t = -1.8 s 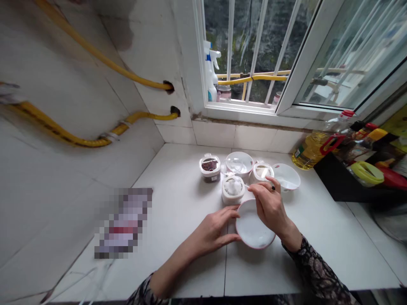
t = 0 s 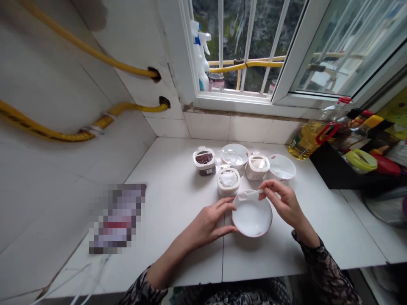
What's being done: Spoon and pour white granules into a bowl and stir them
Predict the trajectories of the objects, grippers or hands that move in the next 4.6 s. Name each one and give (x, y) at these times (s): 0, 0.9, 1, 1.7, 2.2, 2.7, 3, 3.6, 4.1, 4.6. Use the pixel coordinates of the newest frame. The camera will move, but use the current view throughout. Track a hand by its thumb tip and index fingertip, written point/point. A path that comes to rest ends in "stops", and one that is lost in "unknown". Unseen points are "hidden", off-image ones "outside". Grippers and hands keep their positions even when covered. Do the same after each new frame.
white bowl with pink pattern: (252, 214) (254, 216) (254, 216) (257, 220) (261, 225) (261, 229) (259, 223) (256, 217) (253, 212) (252, 209)
small white plastic spoon: (251, 194) (261, 228) (266, 220) (264, 237) (273, 228) (259, 245) (264, 243) (261, 232) (260, 214) (242, 177)
left hand: (238, 230)/(237, 212) (238, 225)/(237, 219) (239, 225)/(236, 221) (243, 229)/(240, 226) (245, 233)/(243, 230) (245, 235)/(243, 233) (244, 232)/(241, 226) (243, 228)/(239, 222) (242, 223)/(237, 216) (239, 220)/(237, 214)
right hand: (263, 188)/(259, 190) (277, 227)/(264, 230) (279, 229)/(266, 227) (278, 250)/(264, 243) (284, 243)/(273, 234) (270, 253)/(258, 247) (278, 243)/(268, 241) (269, 229)/(263, 230) (276, 214)/(270, 210) (257, 176)/(251, 176)

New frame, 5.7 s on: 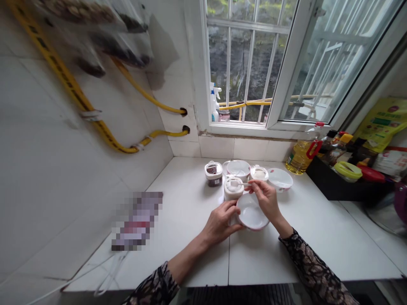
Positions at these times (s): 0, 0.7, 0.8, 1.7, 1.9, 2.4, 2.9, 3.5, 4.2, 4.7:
white bowl with pink pattern: (252, 212) (255, 213) (255, 213) (255, 214) (256, 214) (256, 215) (258, 217) (258, 218) (256, 215) (254, 212)
small white plastic spoon: (243, 184) (256, 196) (254, 202) (255, 218) (256, 230) (251, 224) (256, 230) (265, 224) (257, 222) (260, 199)
left hand: (243, 224)/(240, 215) (244, 223)/(240, 217) (244, 222)/(240, 217) (244, 223)/(241, 218) (244, 223)/(241, 218) (244, 222)/(241, 220) (247, 226)/(242, 221) (246, 227)/(243, 223) (246, 224)/(242, 219) (243, 222)/(241, 216)
right hand: (252, 183)/(248, 183) (262, 193)/(258, 196) (260, 199)/(254, 204) (268, 225)/(255, 229) (266, 235)/(255, 239) (265, 226)/(254, 233) (271, 231)/(258, 234) (276, 225)/(267, 228) (263, 220)/(258, 223) (271, 197)/(267, 198)

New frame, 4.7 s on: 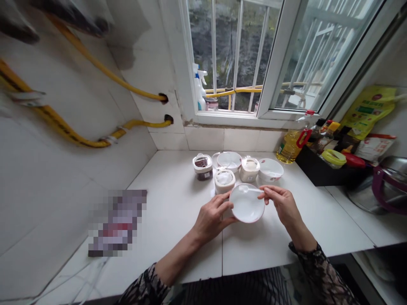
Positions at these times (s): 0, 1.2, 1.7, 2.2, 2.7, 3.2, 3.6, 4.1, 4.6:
small white plastic spoon: (252, 190) (253, 182) (247, 199) (245, 202) (248, 208) (242, 202) (243, 204) (243, 200) (246, 185)
right hand: (263, 187)/(259, 189) (257, 175)/(256, 178) (249, 191)/(246, 195) (251, 192)/(245, 197) (250, 195)/(248, 204) (248, 189)/(247, 195) (248, 192)/(245, 200) (249, 186)/(248, 192) (257, 175)/(254, 179)

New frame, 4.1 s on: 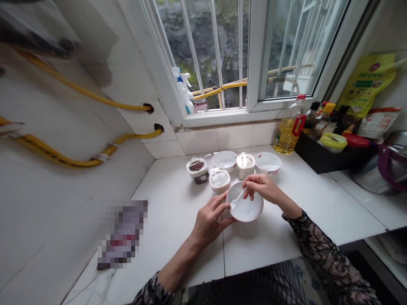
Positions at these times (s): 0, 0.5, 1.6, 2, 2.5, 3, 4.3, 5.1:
small white plastic spoon: (238, 198) (239, 183) (228, 174) (228, 172) (226, 176) (236, 174) (245, 199) (244, 194)
right hand: (243, 184)/(243, 189) (248, 171)/(248, 175) (236, 170)/(237, 171) (235, 170)/(237, 170) (232, 173)/(234, 174) (246, 166)/(246, 169) (254, 193)/(250, 200) (255, 182)/(251, 184)

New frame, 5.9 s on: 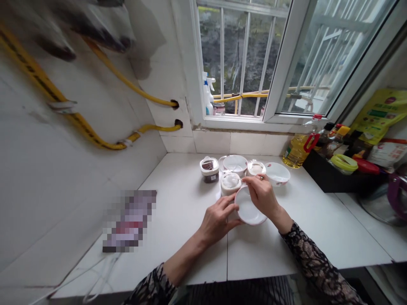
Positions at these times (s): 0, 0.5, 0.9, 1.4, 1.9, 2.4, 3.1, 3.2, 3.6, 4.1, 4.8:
small white plastic spoon: (238, 180) (255, 195) (256, 218) (252, 212) (248, 206) (247, 210) (263, 222) (257, 219) (257, 217) (254, 216) (258, 202)
right hand: (248, 182)/(241, 183) (265, 186)/(262, 189) (263, 211)/(258, 217) (260, 208)/(254, 214) (257, 200)/(252, 203) (257, 208)/(250, 212) (272, 214)/(266, 225) (269, 215)/(263, 225) (268, 212)/(261, 218) (266, 209)/(258, 213) (273, 196)/(269, 197)

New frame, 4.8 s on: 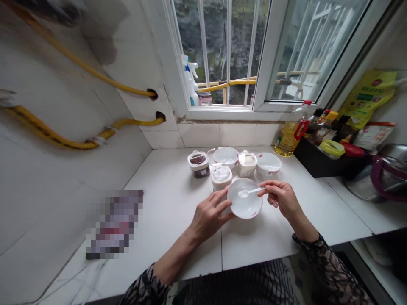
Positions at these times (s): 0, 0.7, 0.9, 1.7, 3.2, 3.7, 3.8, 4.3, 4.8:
small white plastic spoon: (250, 192) (232, 169) (246, 190) (243, 211) (240, 195) (248, 189) (248, 181) (228, 172) (230, 164)
right hand: (264, 186)/(261, 187) (249, 172)/(240, 172) (261, 183)/(255, 185) (258, 213)/(246, 214) (252, 188)/(244, 189) (264, 185)/(259, 185) (265, 179)/(259, 179) (241, 178)/(228, 176) (246, 172)/(237, 169)

